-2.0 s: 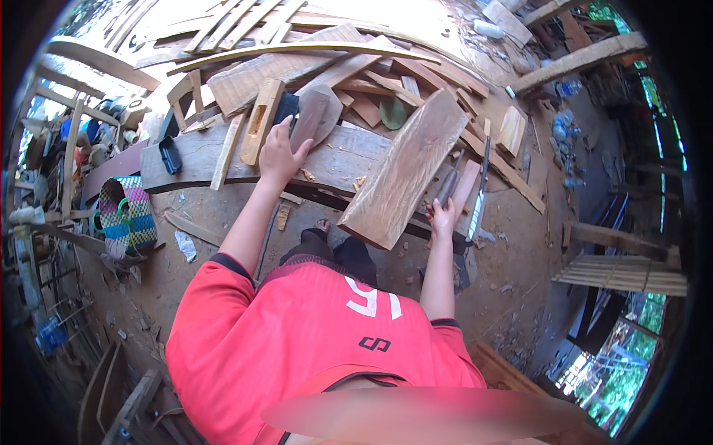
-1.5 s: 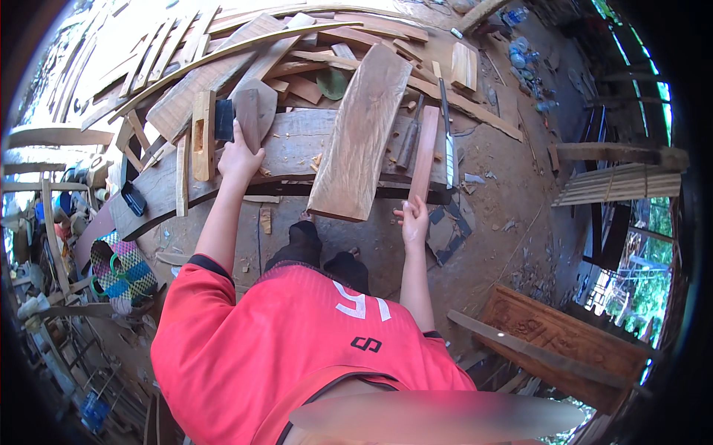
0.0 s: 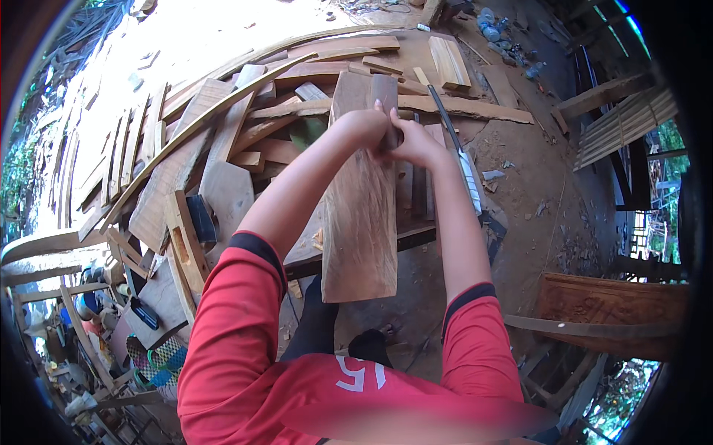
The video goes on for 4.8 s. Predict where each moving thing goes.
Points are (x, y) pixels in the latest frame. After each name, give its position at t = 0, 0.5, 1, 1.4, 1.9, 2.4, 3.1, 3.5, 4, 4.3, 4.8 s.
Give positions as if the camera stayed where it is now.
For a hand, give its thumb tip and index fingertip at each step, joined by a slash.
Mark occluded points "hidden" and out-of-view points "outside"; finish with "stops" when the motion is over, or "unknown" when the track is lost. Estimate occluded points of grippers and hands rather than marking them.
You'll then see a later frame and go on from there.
dark brown sanding block: (385, 109) (381, 128) (364, 276) (354, 181) (357, 98) (340, 295) (340, 109) (348, 95) (360, 280) (364, 216) (360, 87)
left hand: (376, 164)/(375, 116) (359, 185)/(359, 138) (351, 339)/(350, 279) (347, 234)/(349, 181) (345, 155)/(346, 126) (336, 342)/(324, 293) (323, 174)/(326, 121) (329, 156)/(330, 98) (339, 332)/(341, 274) (346, 271)/(350, 206) (343, 126)/(347, 99)
right hand: (382, 159)/(393, 111) (367, 183)/(383, 128) (357, 334)/(376, 279) (349, 243)/(371, 179) (350, 152)/(369, 110) (344, 347)/(352, 293) (325, 181)/(351, 127) (335, 149)/(359, 100) (346, 337)/(370, 282) (356, 274)/(376, 216) (343, 132)/(371, 89)

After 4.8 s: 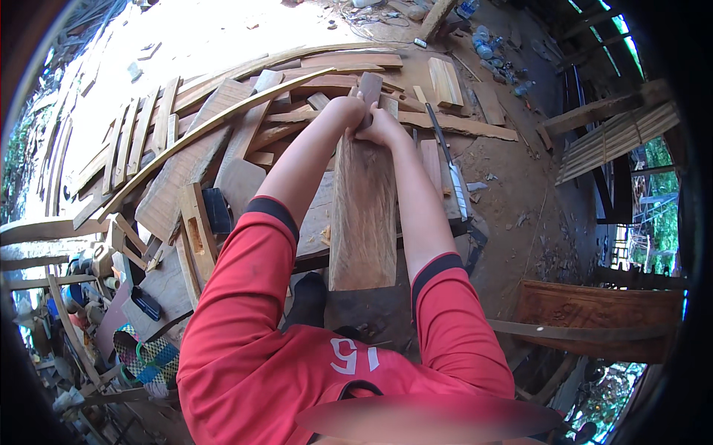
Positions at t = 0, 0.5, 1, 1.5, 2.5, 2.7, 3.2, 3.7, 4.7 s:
dark brown sanding block: (368, 100) (357, 220) (366, 250) (371, 103) (364, 124) (372, 149) (353, 228) (289, 228) (288, 223)
wooden-handled chisel: (412, 178) (412, 178) (412, 178) (412, 178) (412, 178) (412, 178) (412, 184) (409, 173) (434, 169)
left hand: (349, 135)/(354, 109) (335, 254)/(342, 207) (350, 283)/(349, 238) (356, 150)/(362, 105) (375, 153)/(351, 137) (374, 185)/(351, 169) (357, 265)/(327, 258) (305, 256)/(281, 256) (227, 259)/(218, 258)
right hand: (350, 140)/(377, 103) (342, 271)/(370, 218) (354, 300)/(375, 248) (366, 151)/(382, 116) (423, 259)/(427, 246) (431, 264)/(436, 262) (412, 220)/(419, 216) (397, 200)/(415, 186) (463, 171)/(466, 163)

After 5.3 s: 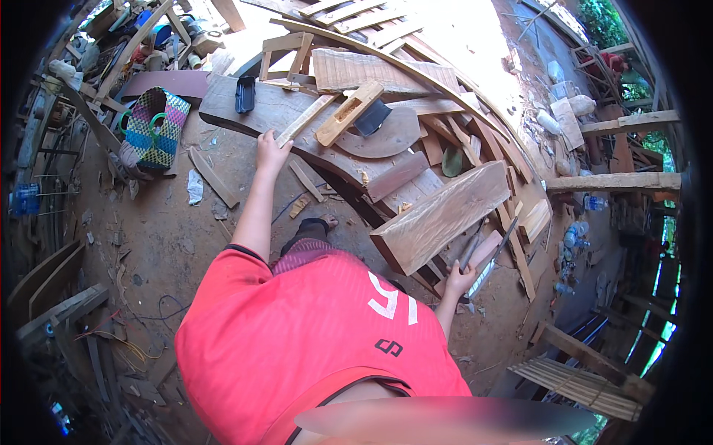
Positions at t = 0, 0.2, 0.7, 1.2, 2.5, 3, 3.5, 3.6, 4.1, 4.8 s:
long thin wooden strip: (390, 60) (390, 60) (390, 60) (390, 60) (393, 52) (401, 50) (396, 98) (389, 108) (356, 177) (337, 175)
short pale wooden stick: (304, 120) (305, 120) (309, 123) (322, 118) stops
left hand: (289, 144)/(272, 131) (288, 151)/(277, 135) (290, 154)/(281, 144) (318, 102)/(310, 97) (361, 21)/(360, 23) (355, 14)/(354, 17) (357, 69)/(353, 62) (363, 89)/(363, 76) (324, 138)/(337, 153) (292, 153)/(312, 164)
right hand: (458, 260)/(469, 260) (449, 257)/(461, 260) (451, 257)/(462, 258) (457, 204)/(477, 202) (440, 197)/(458, 195) (454, 225)/(464, 220) (451, 295)/(461, 296) (452, 293)/(462, 293) (447, 278)/(457, 281) (483, 264)/(479, 263)

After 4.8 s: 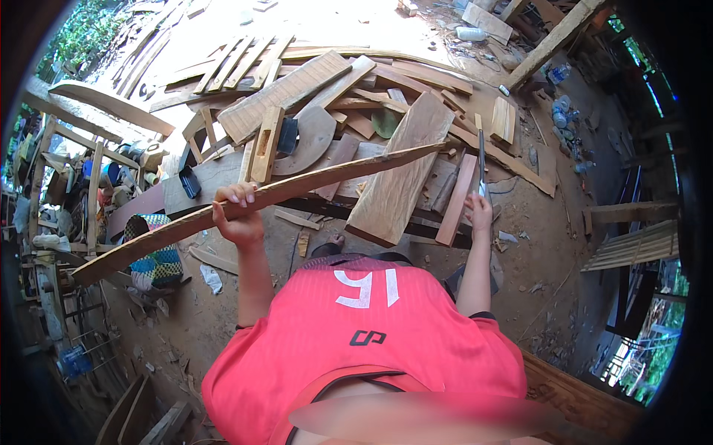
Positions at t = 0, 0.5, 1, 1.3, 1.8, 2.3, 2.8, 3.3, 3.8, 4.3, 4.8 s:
long thin wooden strip: (256, 199) (211, 185) (201, 180) (210, 173) (237, 174) (260, 183) (273, 178) (265, 180) (266, 171) stops
small black try square: (287, 136) (287, 136) (289, 134) (308, 89) (464, 142) (436, 147) (425, 129) (432, 129) (423, 121) (427, 119) (418, 117)
left hand: (211, 205)/(234, 203) (215, 188)/(237, 186) (217, 181)/(238, 182) (208, 171)/(231, 179) (186, 192)/(219, 190) (187, 208)/(223, 196) (189, 204)/(228, 195) (189, 199)/(228, 198) (206, 176)/(235, 183) (201, 171)/(231, 179) (205, 175)/(234, 182)
right hand: (472, 191)/(469, 193) (329, 123)/(328, 116) (307, 134)/(311, 136) (323, 102)/(325, 87) (457, 155)/(460, 142) (432, 150)/(431, 145) (415, 138)/(417, 126) (422, 139)/(421, 130) (419, 134)/(420, 128) (408, 135)/(406, 123) (404, 134)/(401, 123)

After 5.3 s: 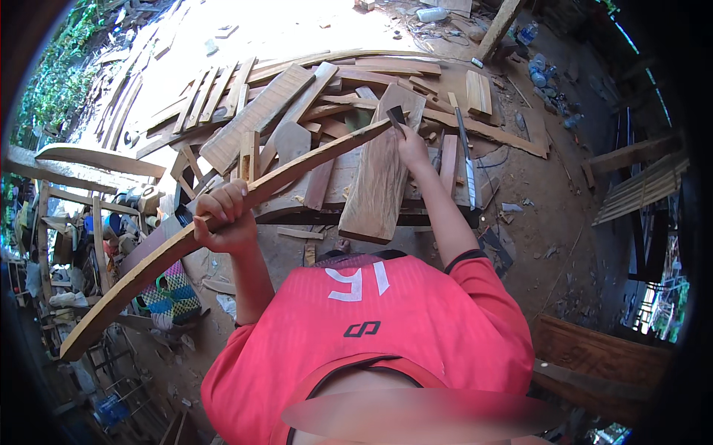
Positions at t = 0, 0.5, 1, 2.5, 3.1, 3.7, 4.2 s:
long thin wooden strip: (232, 205) (223, 186) (219, 171) (244, 212) (238, 201) (229, 208) (227, 215)
small black try square: (397, 119) (395, 138) (434, 158) (368, 137) (356, 133) (402, 124) (374, 127)
left hand: (194, 221)/(222, 218) (171, 244)/(208, 190) (159, 231)/(211, 178) (170, 292)/(213, 243) (161, 278)/(202, 234) (162, 276)/(201, 231) (167, 285)/(204, 235)
right hand: (393, 131)/(393, 123) (396, 149)/(395, 140) (429, 153)/(425, 149) (365, 147)/(362, 139) (364, 145)/(358, 140) (394, 130)/(390, 130) (371, 137)/(370, 134)

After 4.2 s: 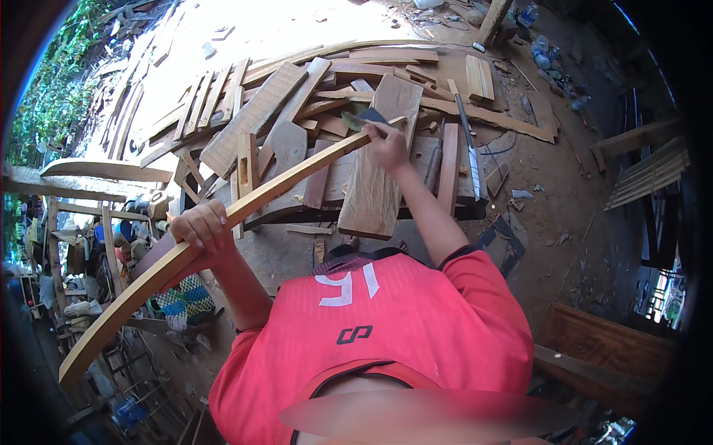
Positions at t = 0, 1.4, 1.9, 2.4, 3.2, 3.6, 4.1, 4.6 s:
long thin wooden strip: (217, 225) (219, 220) (240, 251) (239, 262) (235, 255) (230, 253) (230, 235) (232, 239)
small black try square: (368, 120) (402, 115) (403, 116) (408, 118) (388, 115) (404, 117) (405, 114) (394, 115)
left hand: (165, 295)/(196, 246) (161, 279)/(189, 233) (190, 290)/(203, 256) (201, 288)/(228, 266) (201, 273)/(233, 265) (204, 274)/(230, 263) (201, 265)/(228, 253) (204, 270)/(231, 257)
right hand: (365, 131)/(365, 128) (396, 119)/(396, 115) (398, 126)/(398, 118) (400, 120)/(402, 113) (387, 123)/(381, 114) (401, 124)/(396, 118) stops

